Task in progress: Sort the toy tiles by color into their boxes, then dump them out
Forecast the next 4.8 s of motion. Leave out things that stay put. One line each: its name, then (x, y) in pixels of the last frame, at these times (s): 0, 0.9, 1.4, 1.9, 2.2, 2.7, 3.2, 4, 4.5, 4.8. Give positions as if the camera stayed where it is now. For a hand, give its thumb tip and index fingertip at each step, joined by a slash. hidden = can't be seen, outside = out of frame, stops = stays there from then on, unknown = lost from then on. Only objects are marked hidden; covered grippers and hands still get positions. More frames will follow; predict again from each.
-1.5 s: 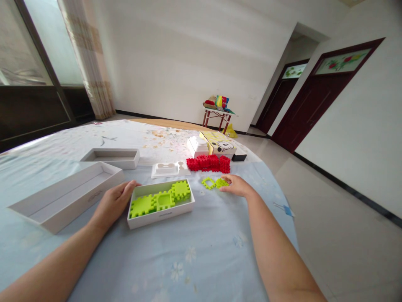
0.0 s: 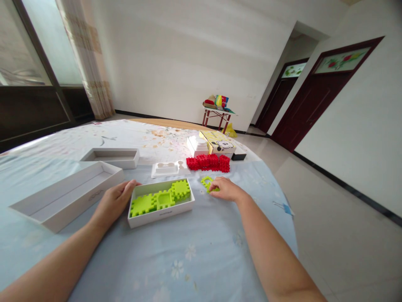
solid green toy tile: (213, 190) (211, 190) (212, 185) (216, 187) (216, 181) (206, 182) (191, 177) (180, 187) (165, 188) (155, 188)
green toy tile with hole: (207, 181) (207, 181) (207, 181) (207, 181) (207, 184) (203, 184) (184, 181) (173, 191) (158, 192) (148, 192)
right hand: (212, 195)/(210, 192) (213, 185)/(208, 180) (214, 192)/(207, 177) (221, 195)/(209, 181) (216, 189)/(210, 174) (210, 189)/(200, 179) (190, 188)/(185, 168) (185, 198)/(176, 180) (165, 196)/(162, 182) (155, 194)/(154, 182)

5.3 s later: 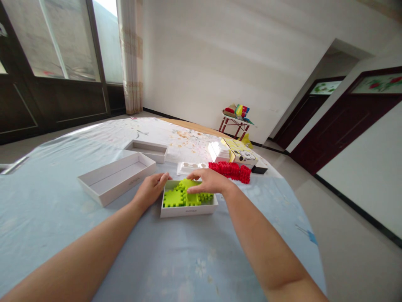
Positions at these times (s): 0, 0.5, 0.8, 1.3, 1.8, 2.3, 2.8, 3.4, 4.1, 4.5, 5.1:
solid green toy tile: (190, 185) (190, 175) (184, 182) (181, 186) (184, 184) (188, 183) hidden hidden hidden hidden hidden
white molded insert tray: (190, 168) (190, 168) (190, 168) (190, 168) (190, 168) (190, 168) (190, 168) (190, 168) (188, 171) (196, 159) (188, 194)
right hand: (189, 193)/(186, 181) (196, 173)/(190, 174) (188, 179)/(184, 179) (183, 189)/(181, 185) (191, 185)/(187, 185) (194, 180)/(192, 182) (191, 183)/(185, 181) (216, 177)/(212, 172) (200, 175)/(196, 165) (209, 173)/(208, 158) (211, 203)/(202, 188)

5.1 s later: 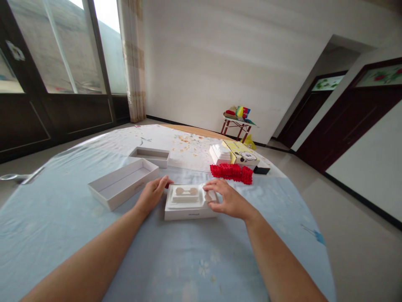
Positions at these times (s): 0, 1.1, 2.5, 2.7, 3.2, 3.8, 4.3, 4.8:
white box of green tiles: (191, 207) (192, 207) (261, 179) (283, 172) (284, 175) (280, 172) (280, 176) (280, 176)
white molded insert tray: (190, 196) (193, 195) (266, 171) (288, 165) (287, 169) (279, 166) (281, 170) (281, 170)
long white box lid: (124, 182) (124, 182) (124, 182) (124, 182) (124, 182) (124, 182) (124, 182) (133, 185)
left hand: (169, 178)/(173, 186) (175, 187)/(177, 186) (179, 192)/(179, 185) (179, 198)/(180, 186) (176, 199)/(177, 188) (180, 200)/(180, 188) (174, 185)/(174, 177) (160, 182)/(162, 181)
right hand: (212, 205)/(203, 190) (213, 208)/(209, 180) (277, 192)/(287, 169) (289, 183)/(309, 169) (281, 176)/(305, 176) (273, 172)/(287, 167) (240, 175)/(239, 170) (244, 184)/(242, 180)

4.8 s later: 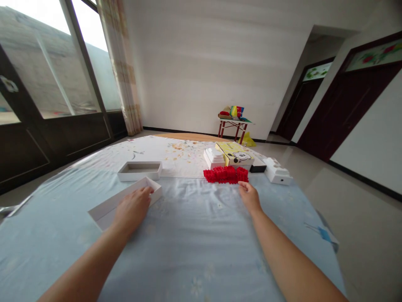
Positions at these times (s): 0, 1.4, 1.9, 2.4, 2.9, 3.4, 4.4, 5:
long white box lid: (124, 203) (150, 198) stops
row of red toy tiles: (226, 174) (226, 174) (227, 175) (225, 177) (220, 187) (219, 191) (212, 194) (212, 194)
left hand: (148, 197)/(152, 195) (213, 188)/(210, 180) (221, 168)/(213, 170) (218, 172)/(211, 177) (212, 182)/(203, 189) (209, 184)/(200, 181) (178, 200)/(183, 193) (118, 189)/(122, 189)
right hand: (240, 187)/(238, 183) (248, 170)/(249, 171) (236, 167)/(236, 171) (233, 170)/(233, 173) (228, 179)/(229, 181) (229, 182)/(231, 181) (214, 206)/(209, 201) (203, 196)/(196, 182)

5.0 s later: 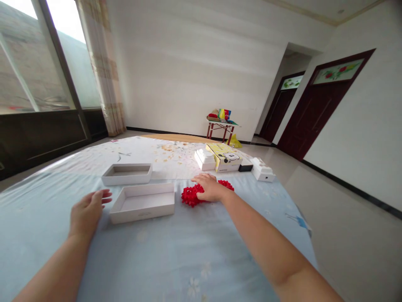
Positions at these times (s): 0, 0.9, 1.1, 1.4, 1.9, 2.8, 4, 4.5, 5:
long white box lid: (143, 202) (143, 203) (142, 203) (143, 203) (148, 203) (155, 207) stops
small stack of red toy tiles: hidden hidden hidden (199, 192) (171, 188) (140, 213) stops
left hand: (104, 194)/(109, 194) (114, 193)/(118, 194) (115, 193)/(118, 194) (115, 192)/(120, 194) (126, 193)/(128, 191) (133, 193)/(133, 195) stops
right hand: (197, 196)/(189, 182) (206, 200)/(198, 185) (206, 203)/(195, 185) (207, 199)/(195, 184) (170, 200)/(162, 178) (144, 212)/(140, 207) (226, 182)/(222, 174) (226, 191)/(224, 178) (228, 196)/(224, 179)

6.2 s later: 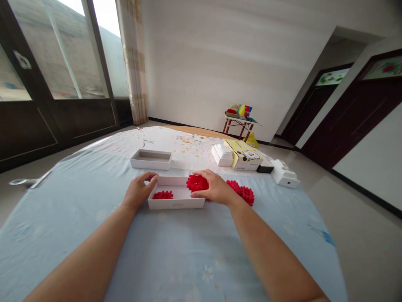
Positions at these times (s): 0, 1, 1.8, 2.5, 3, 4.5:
small stack of red toy tiles: (197, 183) (179, 190) (183, 192) (179, 194) stops
small stack of red toy tiles: (247, 196) (247, 196) (247, 196) (247, 196) (247, 194) (191, 187)
right hand: (193, 197)/(193, 174) (176, 198)/(176, 184) (184, 199)/(179, 187) (195, 183)/(191, 176) (245, 200)/(244, 180) (192, 198)/(186, 176)

